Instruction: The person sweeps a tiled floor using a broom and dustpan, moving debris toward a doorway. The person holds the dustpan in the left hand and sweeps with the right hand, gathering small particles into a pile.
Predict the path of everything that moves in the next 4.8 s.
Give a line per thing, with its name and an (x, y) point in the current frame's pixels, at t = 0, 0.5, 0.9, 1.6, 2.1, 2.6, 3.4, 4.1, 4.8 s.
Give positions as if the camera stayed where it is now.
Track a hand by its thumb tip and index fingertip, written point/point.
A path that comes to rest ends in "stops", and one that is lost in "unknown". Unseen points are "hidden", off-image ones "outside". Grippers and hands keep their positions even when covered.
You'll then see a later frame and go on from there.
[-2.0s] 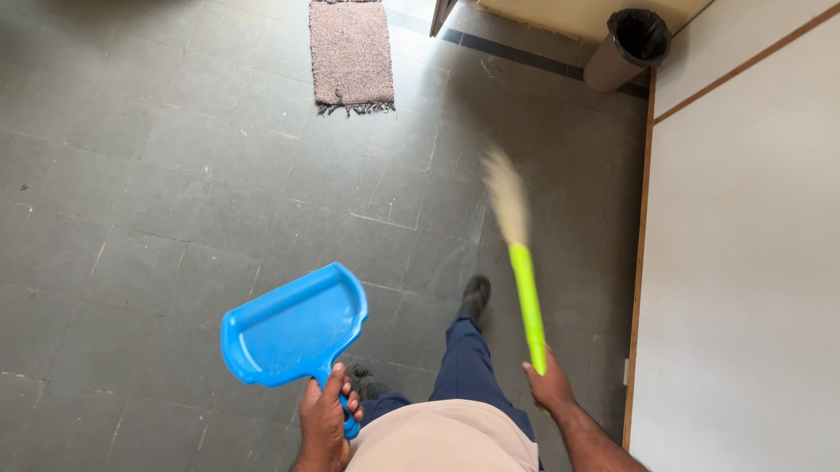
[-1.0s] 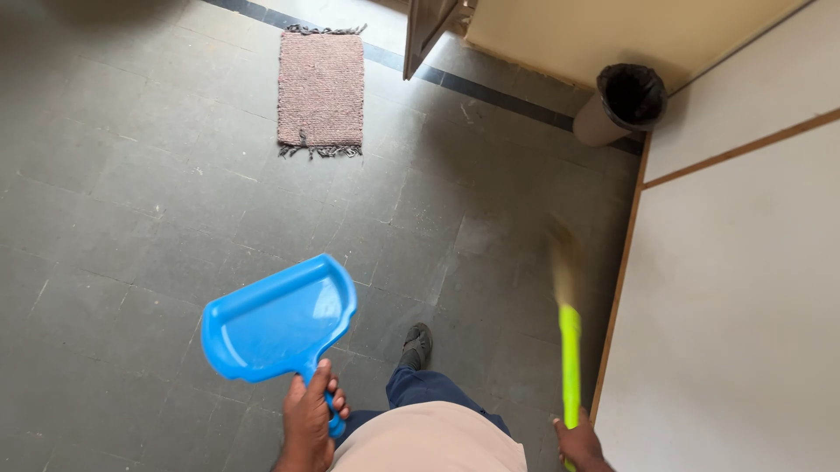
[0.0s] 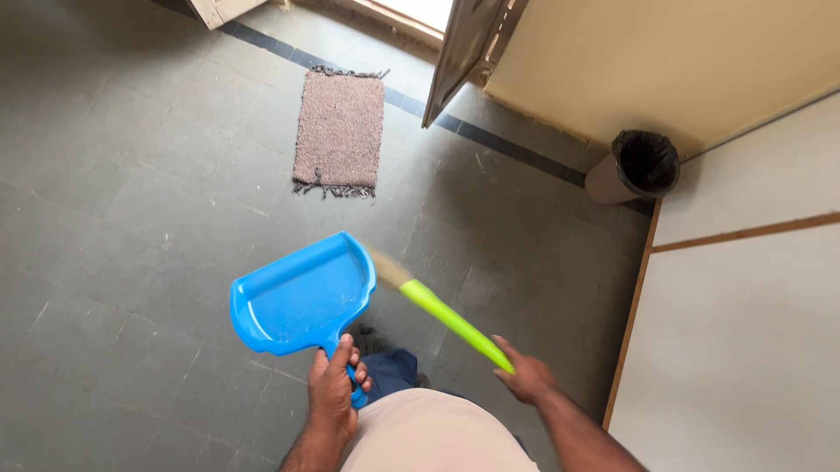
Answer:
blue plastic dustpan: (307, 300) (287, 285) (326, 251) (398, 198) (387, 248) (381, 293) (272, 407) (198, 407) (97, 140)
grass broom with lime green handle: (416, 292) (492, 253) (403, 243) (584, 143) (529, 92) (412, 233) (342, 262) (293, 152) (319, 18)
left hand: (346, 338)/(346, 347) (330, 314)/(333, 325) (371, 273)/(374, 284) (443, 215)/(445, 226) (437, 250)/(441, 259) (429, 278)/(435, 284) (323, 377)/(335, 380) (244, 368)/(255, 370) (157, 131)/(170, 140)
right hand: (497, 372)/(499, 338) (512, 311)/(518, 307) (485, 275)/(481, 258) (607, 173)/(607, 182) (563, 130)/(565, 128) (477, 236)/(471, 224) (400, 265)/(402, 256) (337, 184)/(342, 177) (370, 77)/(377, 65)

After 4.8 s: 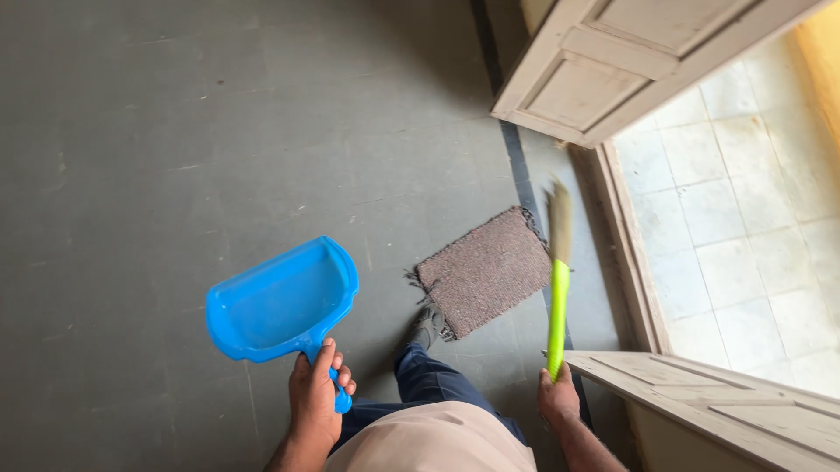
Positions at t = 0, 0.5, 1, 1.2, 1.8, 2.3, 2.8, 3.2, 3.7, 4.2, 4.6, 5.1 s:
blue plastic dustpan: (287, 305) (331, 284) (292, 285) (258, 309) (89, 315) (7, 372) (66, 418) (43, 391) (55, 348) (20, 361) (25, 395) outside
grass broom with lime green handle: (560, 275) (579, 255) (436, 203) (366, 192) (316, 230) (146, 159) (139, 227) (98, 299) (152, 163) (45, 233) (78, 253) outside
left hand: (330, 344)/(331, 355) (367, 317)/(369, 325) (341, 310)/(344, 320) (307, 326)/(313, 335) (144, 325)/(155, 335) (67, 365)/(86, 369) (110, 393)/(128, 394) (88, 354)/(107, 354) (90, 304)/(111, 304) (50, 311)/(71, 311) (50, 343)/(73, 339) outside
right hand: (541, 369)/(558, 359) (572, 286)/(573, 295) (477, 254)/(483, 242) (419, 250)/(425, 231) (351, 278)/(356, 271) (218, 221)/(231, 201) (209, 237)/(219, 238) (201, 233)/(207, 233) (202, 150)/(217, 151) (140, 169)/(148, 170) (123, 218)/(126, 219) outside/(11, 223)

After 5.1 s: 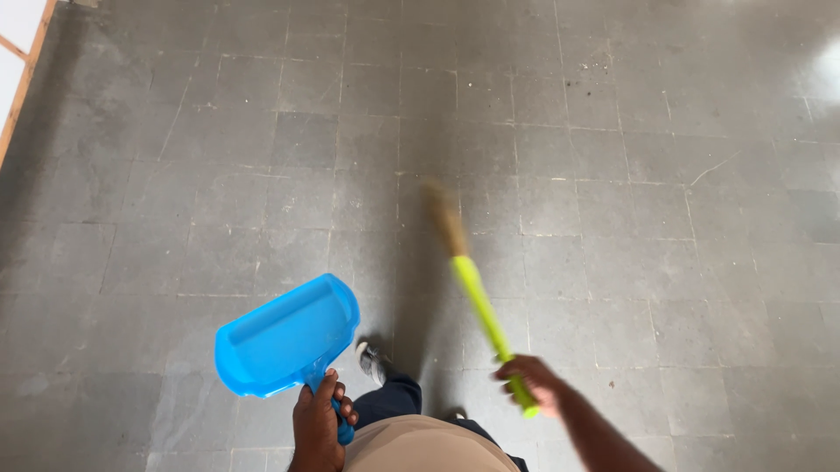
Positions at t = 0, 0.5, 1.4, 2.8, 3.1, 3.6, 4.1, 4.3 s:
blue plastic dustpan: (291, 342) (290, 309) (298, 225) (289, 33) (248, 5) outside outside outside
grass broom with lime green handle: (467, 274) (380, 307) (356, 221) (464, 99) (412, 15) (321, 37) (471, 14) outside
left hand: (334, 371)/(334, 379) (324, 339)/(325, 347) (334, 252)/(332, 262) (319, 62)/(318, 71) (275, 33)/(274, 43) (255, 12)/(253, 23) (285, 0)/(285, 11) outside
right hand: (498, 373)/(495, 368) (427, 351)/(422, 351) (396, 249)/(397, 246) (454, 132)/(456, 142) (403, 78)/(413, 89) (344, 73)/(342, 76) (442, 67)/(459, 72) (422, 28)/(409, 53)

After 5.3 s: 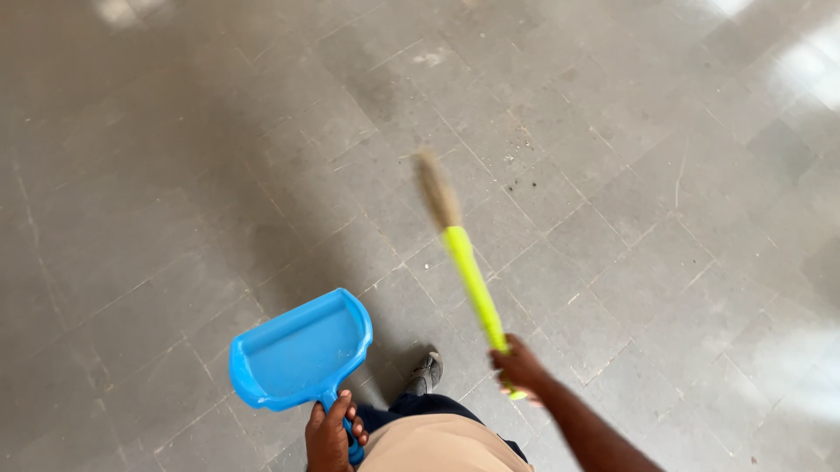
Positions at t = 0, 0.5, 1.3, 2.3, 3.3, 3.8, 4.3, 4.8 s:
blue plastic dustpan: (304, 355) (305, 293) (232, 192) (279, 136) (391, 18) (355, 7) outside outside
grass broom with lime green handle: (459, 246) (479, 282) (315, 178) (369, 123) (442, 58) (549, 91) (411, 14) (494, 46)
left hand: (346, 391)/(345, 394) (337, 330)/(336, 334) (262, 222)/(263, 229) (301, 164)/(301, 172) (399, 47)/(398, 58) (371, 37)/(369, 47) outside outside
right hand: (489, 355)/(494, 342) (485, 334)/(485, 343) (354, 222)/(360, 224) (386, 182)/(400, 172) (448, 115)/(461, 114) (528, 131)/(539, 137) (415, 52)/(430, 57) (464, 72)/(476, 83)

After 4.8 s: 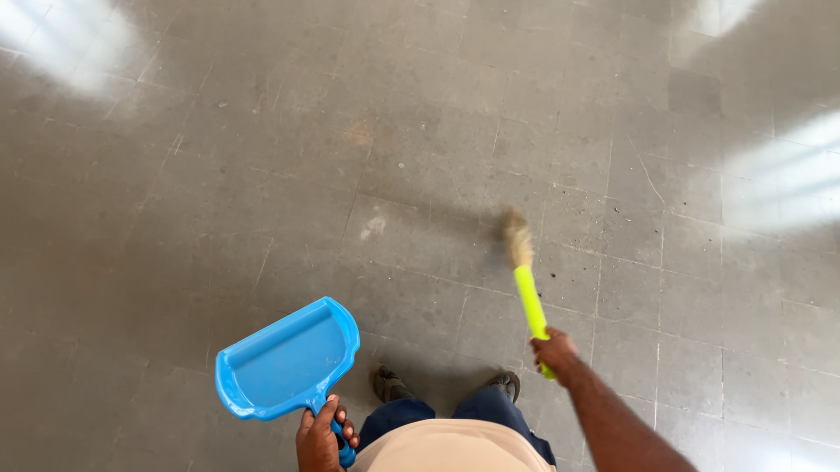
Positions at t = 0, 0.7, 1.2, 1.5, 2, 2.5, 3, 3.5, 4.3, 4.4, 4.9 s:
blue plastic dustpan: (291, 364) (316, 290) (367, 189) (424, 146) (471, 113) (505, 54) (506, 35) (530, 50) (609, 49) (623, 51) (639, 51)
grass broom with lime green handle: (525, 281) (379, 288) (574, 173) (533, 176) (605, 201) (622, 241) (571, 157) (634, 213) (693, 173) (710, 185) (631, 154)
left hand: (336, 395)/(335, 397) (350, 325)/(351, 331) (399, 224)/(397, 230) (445, 182)/(442, 189) (480, 147)/(474, 154) (499, 84)/(493, 91) (495, 61)/(489, 67) (515, 71)/(510, 77) (594, 72)/(586, 78) (607, 75)/(599, 81) (625, 70)/(614, 77)
right hand: (528, 340)/(537, 330) (424, 326)/(425, 304) (563, 230)/(572, 220) (550, 246)/(553, 237) (592, 252)/(599, 253) (548, 244)/(556, 258) (534, 173)/(530, 180) (550, 211)/(566, 235) (643, 183)/(642, 198) (648, 191)/(651, 209) (601, 167)/(596, 179)

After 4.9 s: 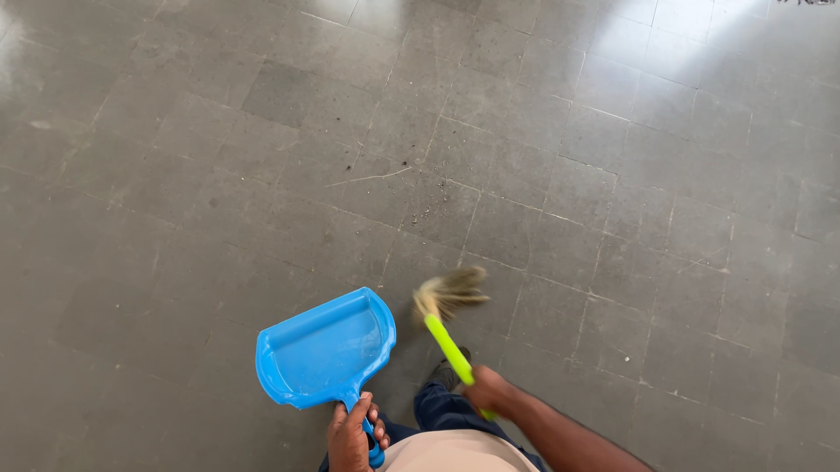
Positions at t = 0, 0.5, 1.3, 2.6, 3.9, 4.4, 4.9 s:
blue plastic dustpan: (329, 354) (262, 300) (181, 294) (147, 314) (221, 276) (297, 256) (366, 245)
grass broom with lime green handle: (434, 325) (441, 250) (318, 226) (225, 332) (378, 236) (510, 380) (500, 275)
left hand: (366, 394)/(367, 396) (283, 346)/(287, 349) (207, 335)/(212, 340) (185, 345)/(191, 351) (243, 317)/(246, 321) (304, 303)/(305, 308) (374, 293)/(371, 299)
right hand: (462, 390)/(470, 387) (426, 341)/(447, 321) (314, 314)/(341, 291) (276, 379)/(293, 353) (402, 335)/(427, 324) (472, 447)/(487, 450) (489, 356)/(503, 354)

